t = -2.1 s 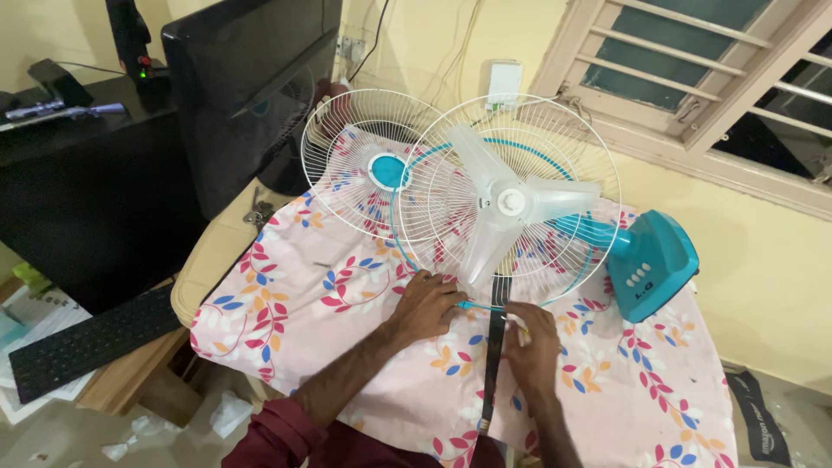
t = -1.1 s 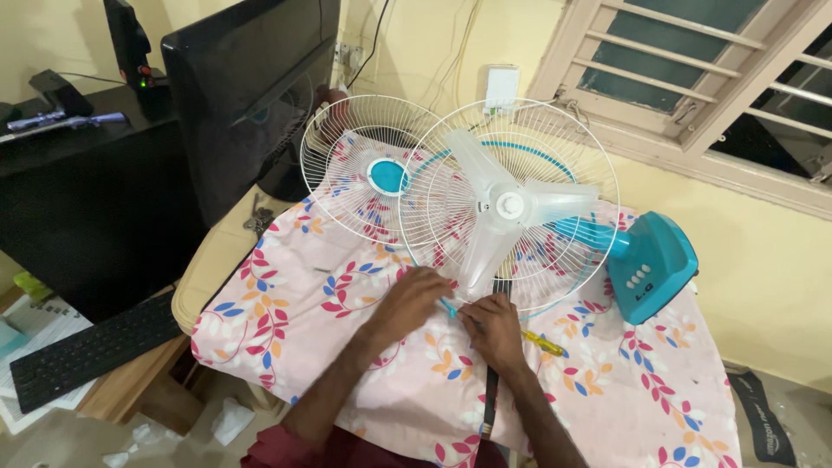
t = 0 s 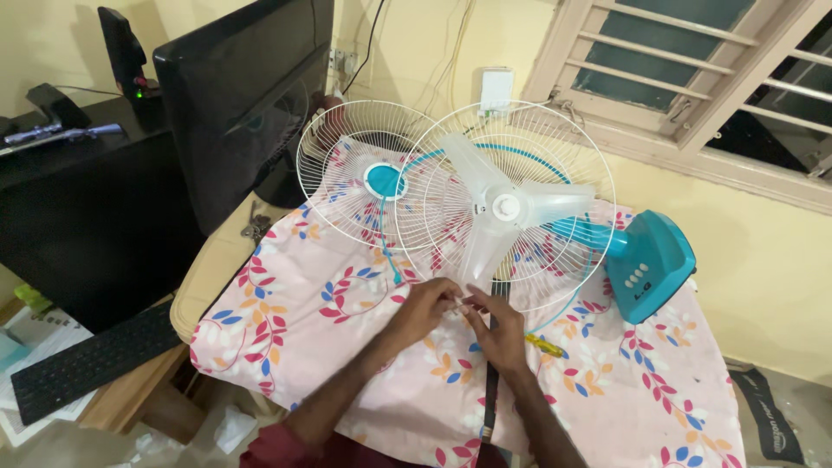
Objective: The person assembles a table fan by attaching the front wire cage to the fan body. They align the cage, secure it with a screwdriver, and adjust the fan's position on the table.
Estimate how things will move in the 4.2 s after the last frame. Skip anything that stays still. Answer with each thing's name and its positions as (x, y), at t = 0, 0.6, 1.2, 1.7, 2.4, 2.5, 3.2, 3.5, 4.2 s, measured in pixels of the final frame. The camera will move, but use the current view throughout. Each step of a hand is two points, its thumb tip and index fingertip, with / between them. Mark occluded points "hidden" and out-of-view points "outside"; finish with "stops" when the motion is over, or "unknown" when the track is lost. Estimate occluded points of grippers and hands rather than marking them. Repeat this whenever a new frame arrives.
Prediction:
left hand: (450, 304)/(454, 296) (457, 303)/(462, 295) (462, 300)/(460, 295) (462, 300)/(456, 301) (459, 299)/(454, 298) (460, 294)/(462, 293) (455, 293)/(459, 305) (466, 305)/(464, 316) (456, 335)/(462, 319)
right hand: (464, 309)/(469, 286) (476, 304)/(475, 296) (475, 306)/(475, 298) (476, 305)/(478, 295) (482, 302)/(484, 292) (486, 299)/(487, 290) (478, 296)/(481, 286) (465, 309)/(469, 295) (495, 298)/(494, 289)

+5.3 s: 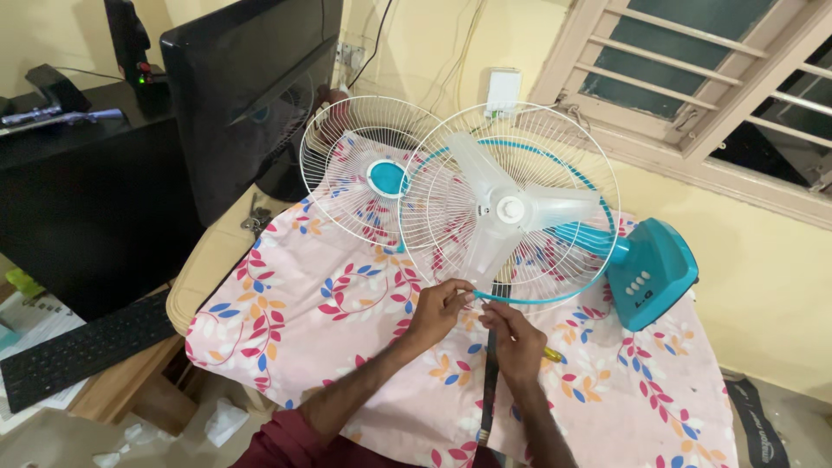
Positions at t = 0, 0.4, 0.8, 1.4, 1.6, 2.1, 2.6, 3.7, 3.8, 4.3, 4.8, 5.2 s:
teal plastic fan rim ring: (523, 144) (522, 144) (522, 145) (523, 142) (523, 143) (523, 141) (522, 139) (525, 142) (525, 142) (527, 140) (514, 90) (527, 112)
small metal screw: (464, 292) (465, 296) hidden hidden hidden hidden hidden (466, 306) stops
left hand: (471, 295)/(472, 290) (475, 301)/(476, 294) (475, 300)/(475, 294) (475, 305)/(477, 291) (476, 307)/(477, 293) (469, 306)/(473, 296) (468, 304)/(471, 299) (375, 247)/(379, 238) (376, 250)/(382, 241) (404, 255)/(396, 258) (382, 220)/(390, 221) (433, 284)/(436, 297)

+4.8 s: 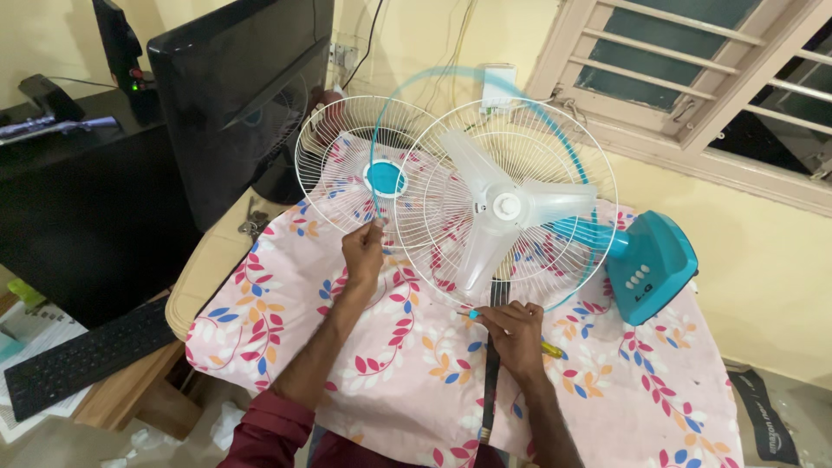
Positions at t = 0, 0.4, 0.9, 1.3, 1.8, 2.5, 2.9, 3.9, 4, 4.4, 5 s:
teal plastic fan rim ring: (510, 88) (523, 110) (517, 161) stops
clear plastic clip: (503, 331) hidden hidden hidden hidden hidden hidden hidden hidden (474, 334) (480, 336)
left hand: (379, 221)/(388, 223) (432, 285)/(436, 298) (451, 303)/(445, 322) (452, 306)/(454, 323) (455, 316)/(453, 325) (457, 322)/(448, 327) (452, 319)/(455, 328) (445, 310)/(445, 318) (444, 311)/(446, 320) (447, 317)/(448, 323) (432, 293)/(431, 299)
right hand: (481, 319)/(480, 313) (485, 317)/(484, 308) (483, 321)/(480, 312) (482, 320)/(480, 312) (478, 327)/(476, 318) (472, 332)/(472, 322) (473, 328)/(464, 300) (459, 327)/(455, 313) (459, 323)/(458, 313) (459, 328)/(457, 318) (465, 333)/(463, 321)

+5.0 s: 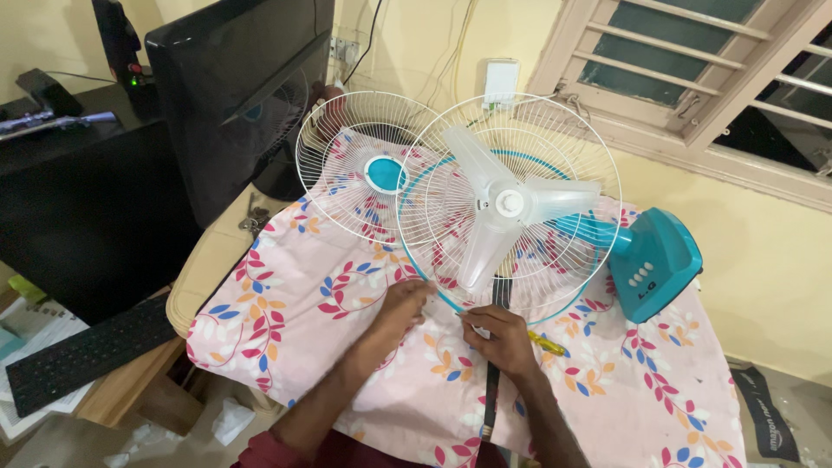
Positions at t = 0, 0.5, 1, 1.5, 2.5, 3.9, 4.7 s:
left hand: (433, 289)/(432, 294) (428, 317)/(435, 299) (448, 314)/(447, 308) (453, 307)/(451, 307) (453, 312)/(456, 305) stops

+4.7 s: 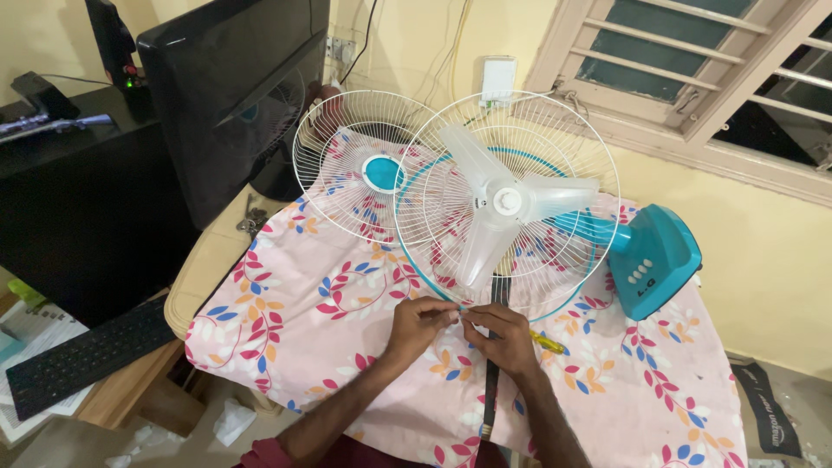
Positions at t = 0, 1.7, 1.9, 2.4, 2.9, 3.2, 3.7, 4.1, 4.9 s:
clear plastic clip: (480, 329) (479, 329) (479, 330) (445, 313) stops

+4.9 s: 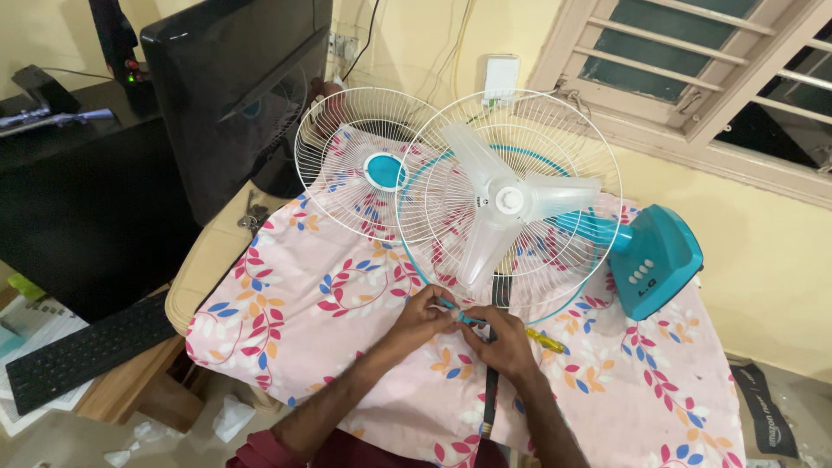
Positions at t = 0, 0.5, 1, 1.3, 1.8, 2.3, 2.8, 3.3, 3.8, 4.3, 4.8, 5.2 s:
teal plastic fan rim ring: (520, 151) (517, 141) (514, 131) (515, 137) (519, 151) (520, 146) (519, 147) (519, 147) (520, 148) (519, 151) stops
left hand: (454, 317)/(451, 304) (449, 314)/(451, 300) (450, 313)/(456, 297) (452, 313)/(456, 295) (449, 310)/(444, 300) (455, 316)/(446, 313) (452, 313)/(447, 312) (452, 316)/(451, 314) (451, 314)/(451, 316) (441, 319)/(453, 301) (435, 322)/(457, 312) (445, 330)/(457, 319)
right hand: (463, 328)/(469, 313) (474, 327)/(468, 310) (476, 323)/(466, 305) (478, 321)/(468, 305) (478, 322)/(468, 307) (480, 322)/(469, 308) (479, 323)/(468, 308) (479, 323)/(468, 307) (477, 323)/(468, 308) (476, 324)/(467, 310) stops

